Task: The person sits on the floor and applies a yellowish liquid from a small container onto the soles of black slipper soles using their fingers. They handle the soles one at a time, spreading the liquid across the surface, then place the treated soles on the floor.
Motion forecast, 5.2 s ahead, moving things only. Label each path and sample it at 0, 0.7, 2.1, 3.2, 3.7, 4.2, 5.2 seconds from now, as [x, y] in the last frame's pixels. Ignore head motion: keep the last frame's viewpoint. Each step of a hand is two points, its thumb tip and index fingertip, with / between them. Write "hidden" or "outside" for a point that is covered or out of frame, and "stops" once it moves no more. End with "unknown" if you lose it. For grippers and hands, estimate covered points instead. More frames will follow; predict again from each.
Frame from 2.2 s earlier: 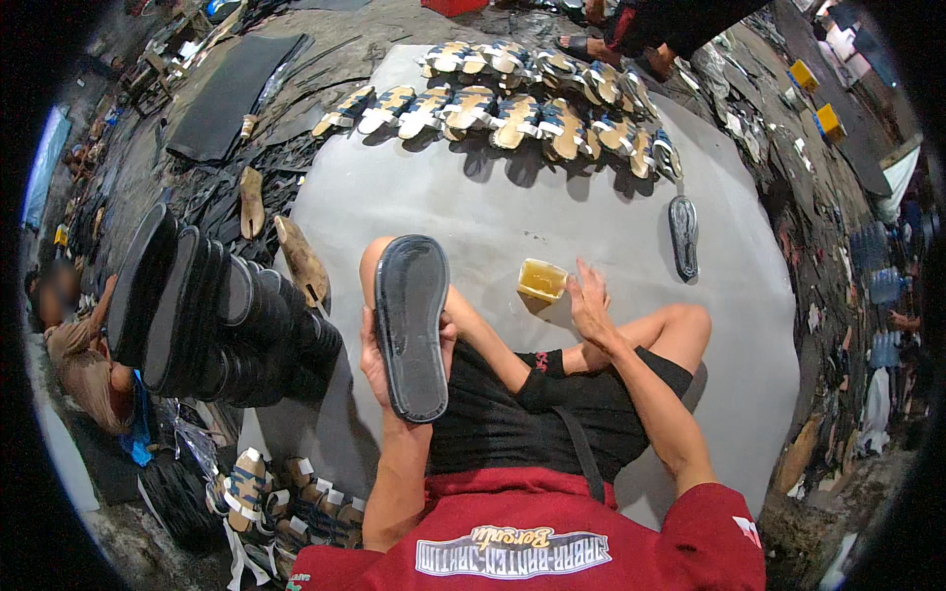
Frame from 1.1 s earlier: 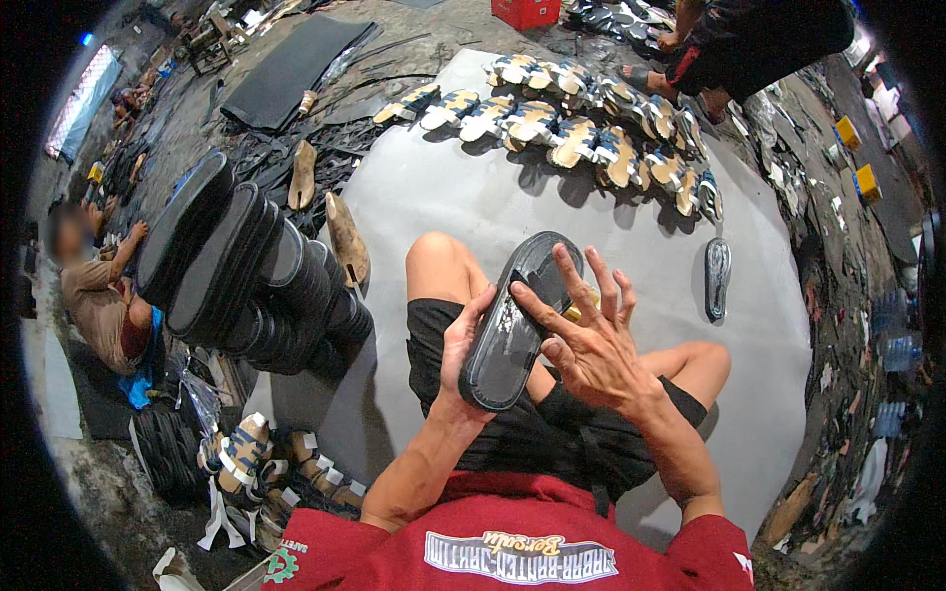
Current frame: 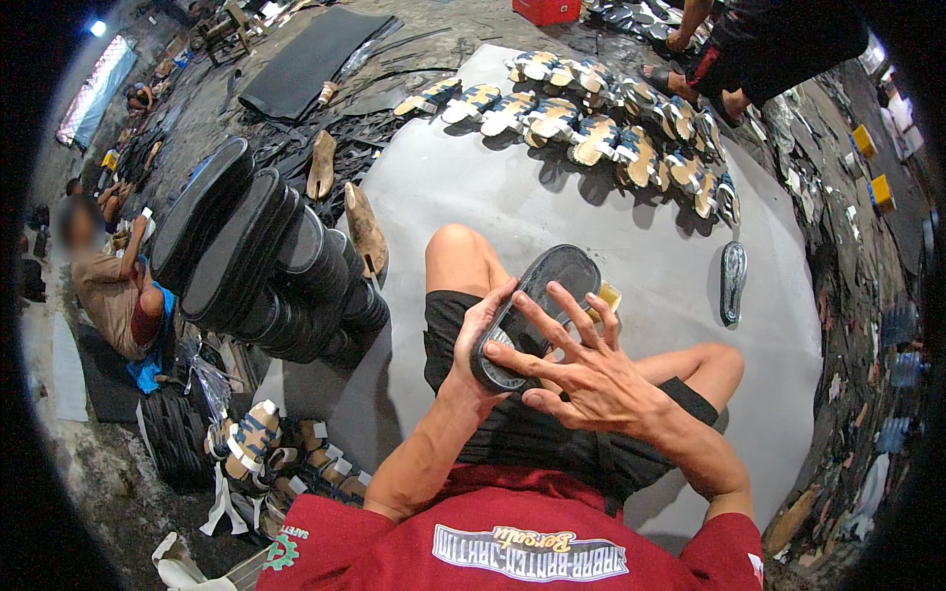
black slipper sole: [535, 318] [536, 323] [485, 358] [519, 332] [515, 336] [527, 382] [483, 377]
left hand: [492, 294]/[528, 281] [499, 285]/[537, 280] [419, 279]/[477, 264] [453, 288]/[506, 255] [462, 288]/[512, 265] [476, 283]/[536, 278] [478, 268]/[525, 279]
right hand: [523, 397]/[492, 357] [531, 402]/[494, 369] [592, 305]/[593, 292] [532, 349]/[516, 285] [517, 354]/[516, 282] [532, 344]/[519, 284] [533, 397]/[502, 350]

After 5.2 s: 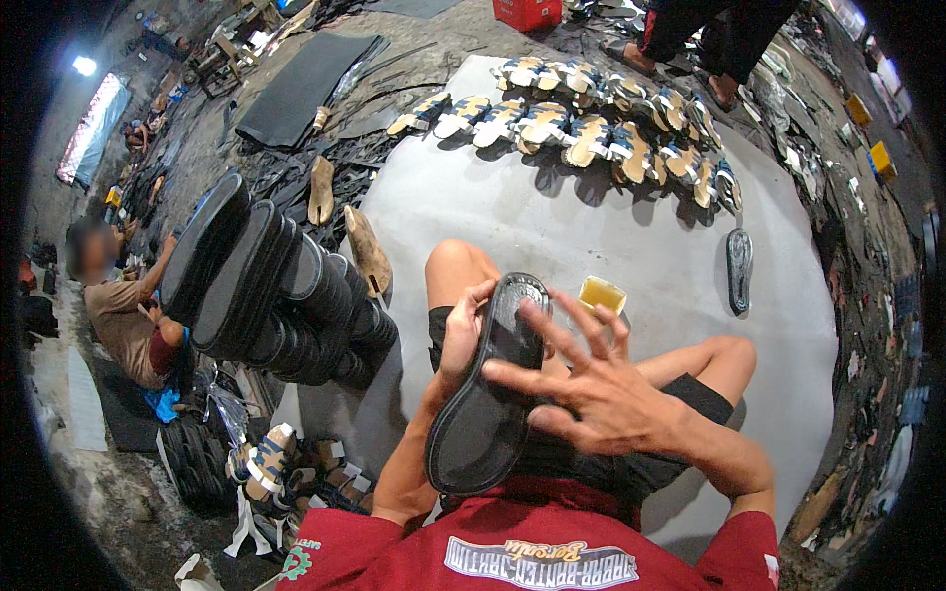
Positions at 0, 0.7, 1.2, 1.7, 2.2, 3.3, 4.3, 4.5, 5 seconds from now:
black slipper sole: [489, 387] [484, 337] [551, 334] [542, 344] [532, 346] [530, 334] [539, 351] [543, 357] [525, 334]
left hand: [477, 280]/[525, 288] [449, 315]/[501, 299] [504, 313]/[557, 304] [509, 319]/[561, 320] [504, 320]/[544, 315] [504, 316]/[540, 300] [517, 333]/[552, 315] [520, 330]/[557, 319] [498, 308]/[536, 302]
right hand: [537, 405]/[502, 361] [626, 304]/[618, 297] [581, 338]/[563, 285] [583, 323]/[566, 276] [566, 351]/[546, 310] [539, 393]/[516, 344] [536, 429]/[498, 401] unknown

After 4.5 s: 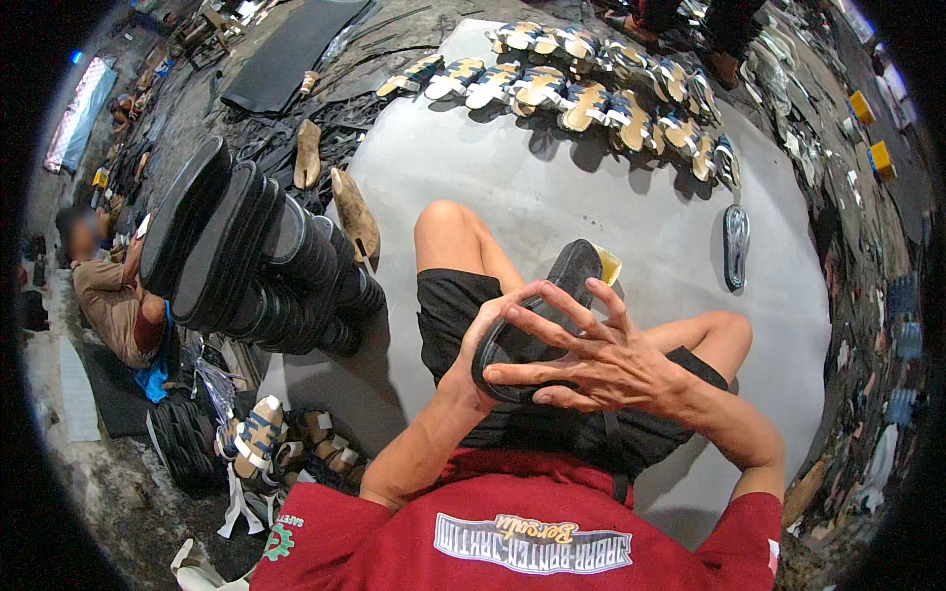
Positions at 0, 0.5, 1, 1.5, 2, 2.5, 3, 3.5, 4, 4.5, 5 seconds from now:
black slipper sole: [538, 324] [519, 299] [513, 292] [554, 334] [712, 232] [713, 245] stops
black slipper sole: [214, 239] [214, 239] [214, 239] [214, 239] [214, 239] [214, 239] [214, 239] [203, 258] [333, 330] [470, 318] [575, 306]
left hand: [512, 295]/[550, 284] [488, 272]/[529, 265] [479, 279]/[523, 272] [534, 326]/[563, 314] [503, 283]/[532, 286] [362, 297]/[325, 263] [240, 295]/[186, 305] [215, 305]/[171, 310] [262, 321]/[330, 256] [414, 280]/[482, 268] [514, 263]/[583, 257]

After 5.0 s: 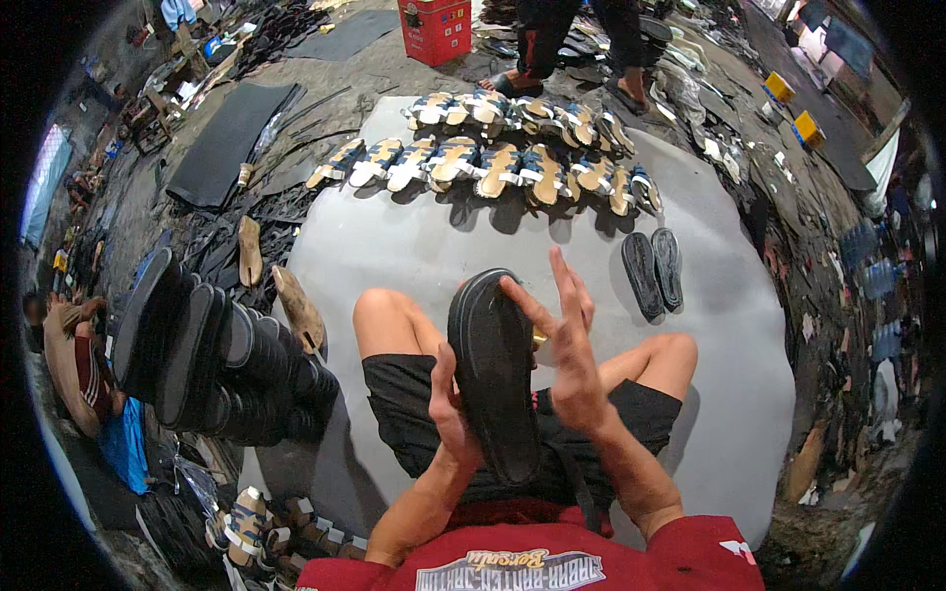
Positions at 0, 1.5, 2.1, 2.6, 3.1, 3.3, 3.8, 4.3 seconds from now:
black slipper sole: [494, 375] [489, 399] [484, 410] [482, 413] [479, 413] [479, 410] [466, 393] [440, 393]
left hand: [436, 345]/[498, 327] [440, 342]/[500, 330] [445, 340]/[506, 336] [448, 340]/[510, 344] [442, 341]/[502, 341] [442, 339]/[497, 335] [418, 325]/[486, 323] [398, 363]/[452, 350]
right hand: [558, 326]/[520, 282] [509, 367]/[491, 310] [505, 384]/[481, 337] unknown

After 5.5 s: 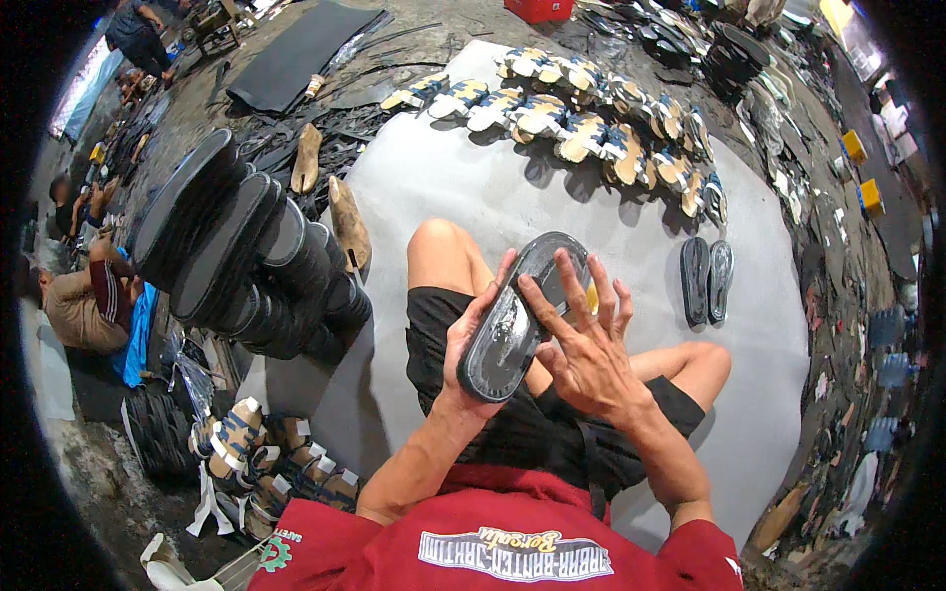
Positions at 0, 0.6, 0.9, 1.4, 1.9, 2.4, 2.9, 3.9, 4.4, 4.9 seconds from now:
black slipper sole: [520, 316] [519, 317] [521, 322] [532, 330] [537, 349] [504, 354] [511, 363] [470, 383] [469, 372] [484, 354]
left hand: [486, 292]/[514, 254] [492, 292]/[515, 260] [493, 295]/[525, 269] [505, 302]/[542, 277] [519, 335]/[547, 308] [433, 295]/[476, 247] [454, 292]/[502, 257] [477, 279]/[522, 284] [470, 263]/[524, 265] [440, 320]/[495, 316]
right hand: [536, 344]/[527, 291] [509, 386]/[491, 335] [507, 397]/[484, 348] [512, 408]/[481, 368] [536, 394]/[491, 351] [501, 380]/[514, 282] [502, 356]/[502, 278] [525, 361]/[501, 305] [506, 419]/[477, 365] [588, 305]/[585, 290]

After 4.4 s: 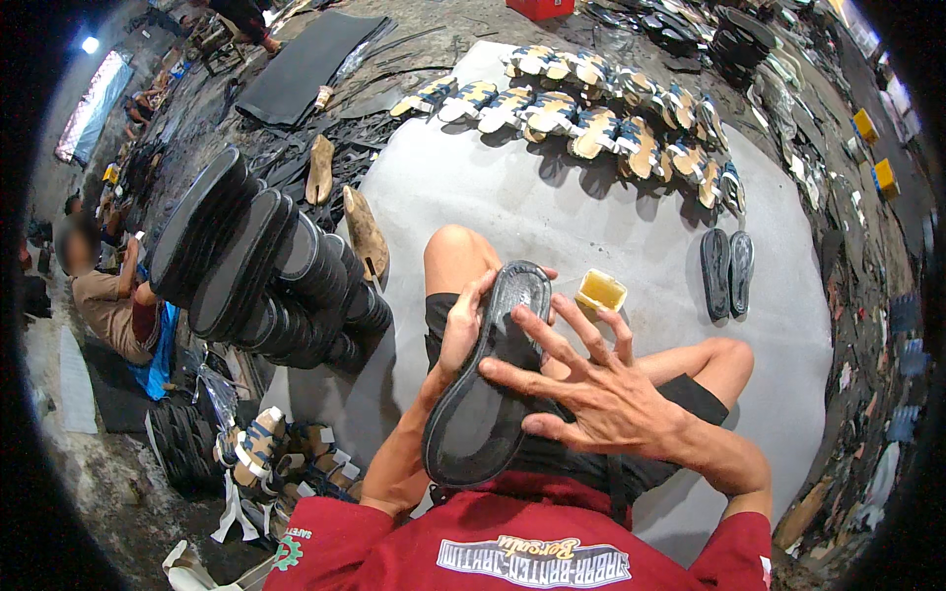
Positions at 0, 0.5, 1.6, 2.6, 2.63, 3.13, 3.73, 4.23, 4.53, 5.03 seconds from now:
black slipper sole: [488, 378] [504, 358] [528, 323] [526, 333] [525, 334] [537, 338] [535, 345] [520, 323] [528, 327] [667, 254]
left hand: [484, 268]/[539, 268] [458, 326]/[513, 319] [493, 311]/[546, 300] [493, 319]/[537, 308] [494, 320]/[538, 308] [494, 338]/[532, 308] [505, 325]/[541, 314] [491, 303]/[543, 297] [503, 309]/[548, 314] [526, 307]/[562, 318]
right hand: [525, 425]/[494, 371] [608, 302]/[605, 288] [564, 370]/[550, 308] unknown

